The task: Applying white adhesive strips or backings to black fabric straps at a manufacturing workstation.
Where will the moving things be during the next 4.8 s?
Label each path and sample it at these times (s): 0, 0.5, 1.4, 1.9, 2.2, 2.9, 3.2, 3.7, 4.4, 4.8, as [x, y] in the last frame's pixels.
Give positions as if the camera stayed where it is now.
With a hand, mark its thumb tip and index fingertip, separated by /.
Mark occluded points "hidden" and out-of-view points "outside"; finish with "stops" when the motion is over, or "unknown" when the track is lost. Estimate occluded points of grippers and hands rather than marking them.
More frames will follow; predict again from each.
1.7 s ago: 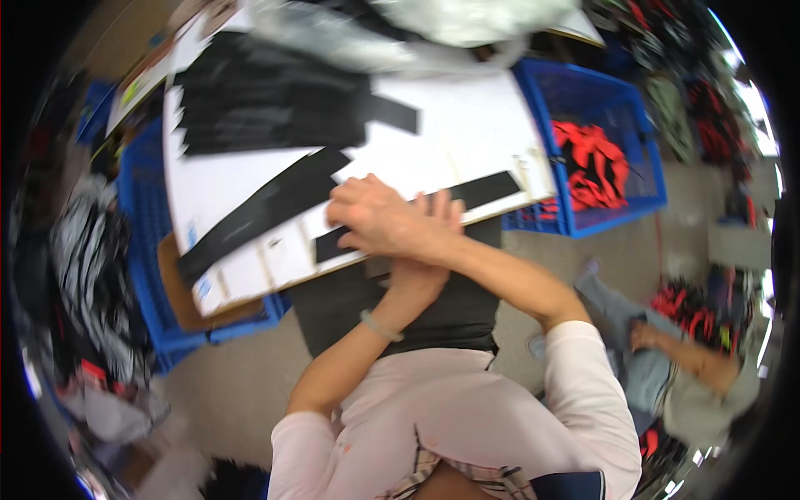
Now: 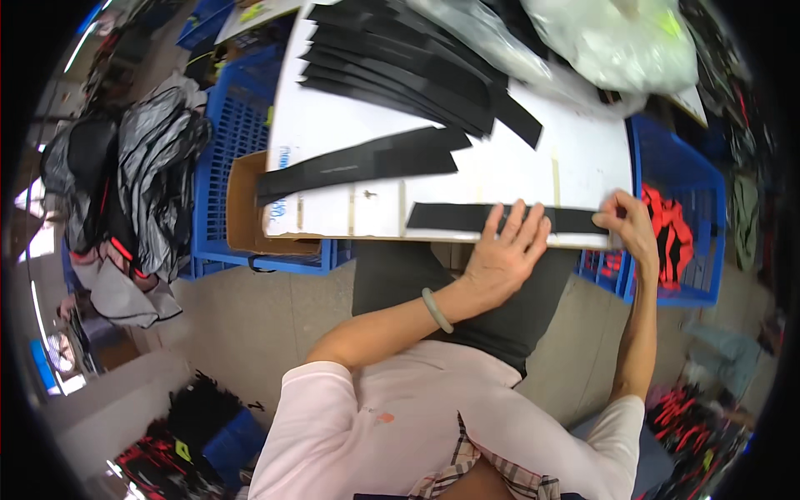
black fabric strap: [506, 219] [360, 150] [350, 164] stops
black fabric strap: hidden hidden [400, 137] [455, 153] [472, 147] [430, 149] [412, 166] [450, 151] [424, 166] [426, 166]
white translucent strip: hidden hidden hidden hidden hidden hidden hidden [570, 155] [495, 180] [489, 224]
left hand: [522, 251]/[539, 222] [363, 166]/[374, 143] [414, 126]/[437, 109] [476, 143]/[492, 151] [458, 106]/[490, 124] [443, 117]/[455, 152] [428, 139]/[437, 169] [503, 158]/[508, 134] [481, 170]/[473, 162] [374, 109]/[415, 143]
right hand: [597, 217]/[611, 217] [626, 198]/[625, 204] [484, 189]/[508, 172] [509, 213]/[513, 216] [506, 207]/[531, 187] [603, 77]/[603, 69] [597, 55]/[595, 56] [568, 121]/[568, 111] [493, 205]/[506, 179] [499, 239]/[509, 233]

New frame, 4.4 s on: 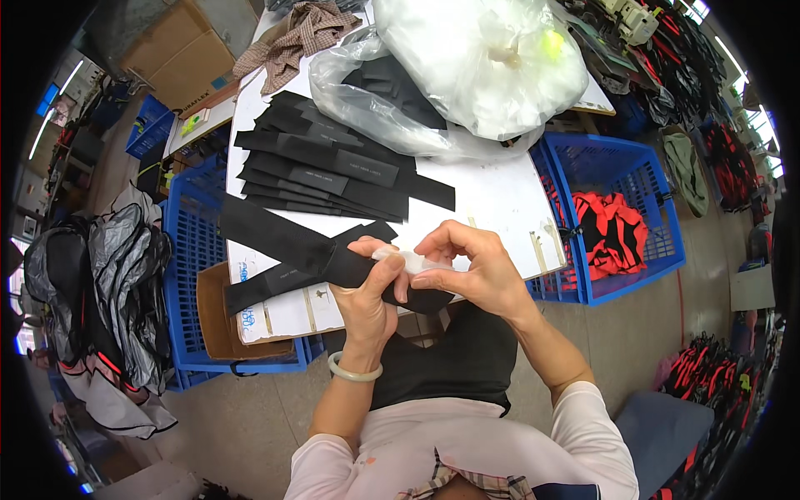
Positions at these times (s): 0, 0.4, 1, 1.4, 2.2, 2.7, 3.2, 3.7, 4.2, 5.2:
black fabric strap: [350, 267] [356, 263] [357, 263] [357, 258] [358, 260] [359, 258] [382, 285] [386, 271] [378, 250] [448, 274]
white translucent strip: [410, 261] [416, 297] [419, 294] [404, 286] [389, 280] hidden hidden hidden hidden hidden
left hand: [395, 258]/[388, 252] [303, 225]/[343, 246] [307, 232]/[350, 249] [307, 227]/[351, 244] [310, 222]/[348, 240] [313, 224]/[350, 240] [429, 288]/[418, 288] [423, 282]/[438, 283] [381, 238]/[420, 251] [457, 316]/[468, 277]
right hand: [414, 281]/[421, 256] [428, 306]/[435, 298] [414, 305]/[435, 290] [417, 297]/[429, 287] [410, 316]/[403, 289] [405, 315]/[398, 289] [432, 319]/[433, 314] [435, 316]/[435, 316] [435, 318]/[433, 299] [493, 294]/[491, 273]

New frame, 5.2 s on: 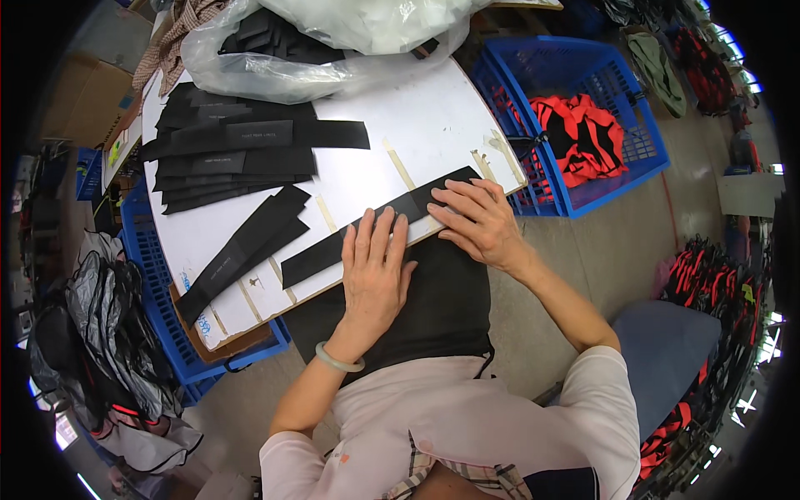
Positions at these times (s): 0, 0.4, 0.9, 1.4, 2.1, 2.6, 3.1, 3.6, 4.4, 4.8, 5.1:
black fabric strap: [381, 224] [389, 227] [386, 230] [374, 234] [394, 220] [382, 232] [228, 255] [212, 260] stops
black fabric strap: [252, 135] [252, 135] [252, 135] [252, 135] [252, 135] [252, 135] [252, 135] [233, 141] [203, 168] [191, 146] [187, 147]
left hand: [408, 266]/[406, 221] [409, 260]/[413, 220] [414, 247]/[425, 218] [414, 246]/[425, 215] [406, 250]/[419, 216] [411, 251]/[424, 216] [250, 262]/[233, 233] [249, 241]/[216, 215] [164, 155]/[180, 143] [121, 136]/[154, 119] [151, 135]/[183, 124]
right hand: [445, 233]/[435, 210] [448, 231]/[437, 214] [452, 226]/[440, 212] [464, 210]/[456, 189] [465, 181]/[477, 172] [473, 179]/[487, 170] [349, 133]/[347, 124] [269, 163]/[258, 157] [244, 175]/[256, 170] [228, 155]/[232, 112] [261, 182]/[267, 129]

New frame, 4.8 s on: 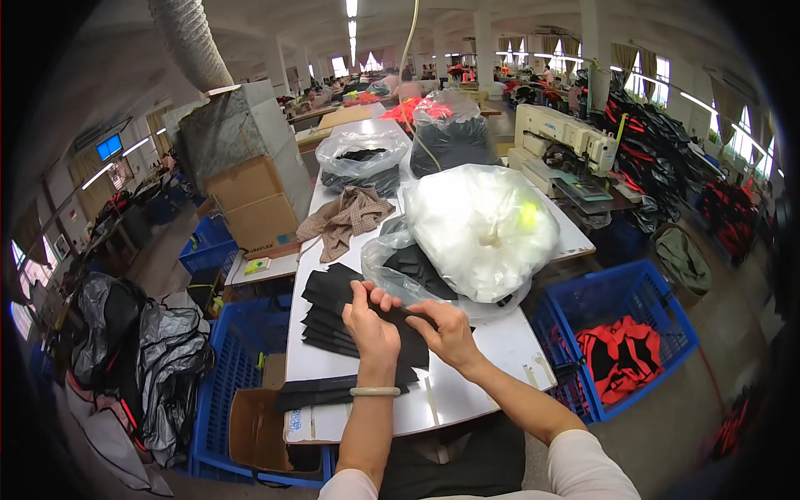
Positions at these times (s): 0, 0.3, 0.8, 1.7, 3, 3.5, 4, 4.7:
black fabric strap: [381, 312] [384, 312] [383, 384] [414, 385] [409, 387] [412, 389] [411, 383] [404, 384]
white translucent strip: hidden hidden hidden [426, 349] [465, 394] [458, 406] [444, 398] hidden
left hand: [351, 281]/[372, 286] [385, 297]/[396, 301] [373, 343]/[387, 368] [410, 350]/[425, 346] [384, 343]/[400, 365] [383, 356]/[408, 376] [379, 353]/[406, 372] [371, 353]/[395, 371]
right hand: [407, 328]/[415, 308] [419, 348]/[429, 324] [487, 273]/[486, 272] [443, 378]/[451, 374] [466, 402]/[470, 395] [449, 406]/[462, 400] [450, 410]/[459, 402] [433, 422]/[433, 399]

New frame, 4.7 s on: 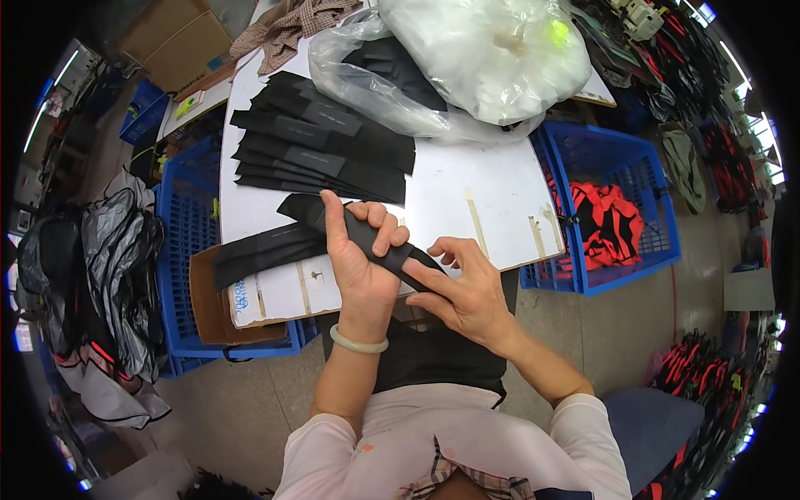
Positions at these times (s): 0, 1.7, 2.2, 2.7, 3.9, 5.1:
black fabric strap: [369, 237] [449, 256] stops
left hand: [317, 196]/[356, 222] [454, 294]/[469, 259] [457, 298]/[471, 261] [461, 289]/[476, 259] [470, 293]/[475, 265] [458, 292]/[468, 266]
right hand: [413, 300]/[413, 267] [494, 274]/[494, 256] [493, 274]/[493, 259] [496, 273]/[496, 257] [456, 266]/[459, 258] [471, 236]/[474, 234]

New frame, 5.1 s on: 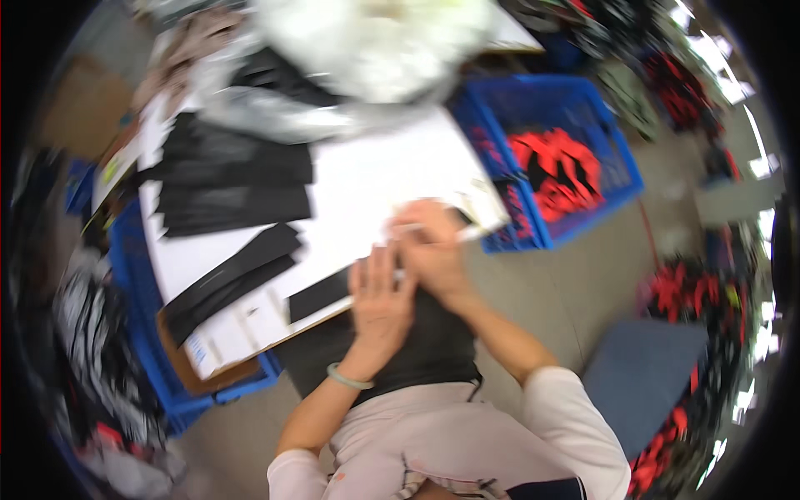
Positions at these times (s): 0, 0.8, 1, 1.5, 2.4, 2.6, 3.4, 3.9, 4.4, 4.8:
black fabric strap: [379, 266] [247, 259] [232, 271] stops
black fabric strap: hidden [242, 150] [214, 160] [174, 229] [162, 219] [170, 220] [182, 211] [187, 209] [211, 225] [195, 301]
left hand: [406, 289]/[409, 260] [248, 274]/[234, 256] [244, 282]/[223, 265] [189, 209]/[193, 199] [156, 206]/[170, 188] [167, 201]/[184, 181] [166, 207]/[203, 190] [164, 206]/[197, 186] [202, 190]/[242, 216] [178, 257]/[208, 280]
right hand: [399, 232]/[402, 229] [263, 170]/[259, 151] [229, 182]/[224, 171] [249, 225]/[241, 216] [216, 225]/[230, 225] [232, 223]/[247, 229] [270, 223]/[273, 221] [288, 229]/[275, 194] [305, 234]/[307, 226] [415, 429]/[420, 407]

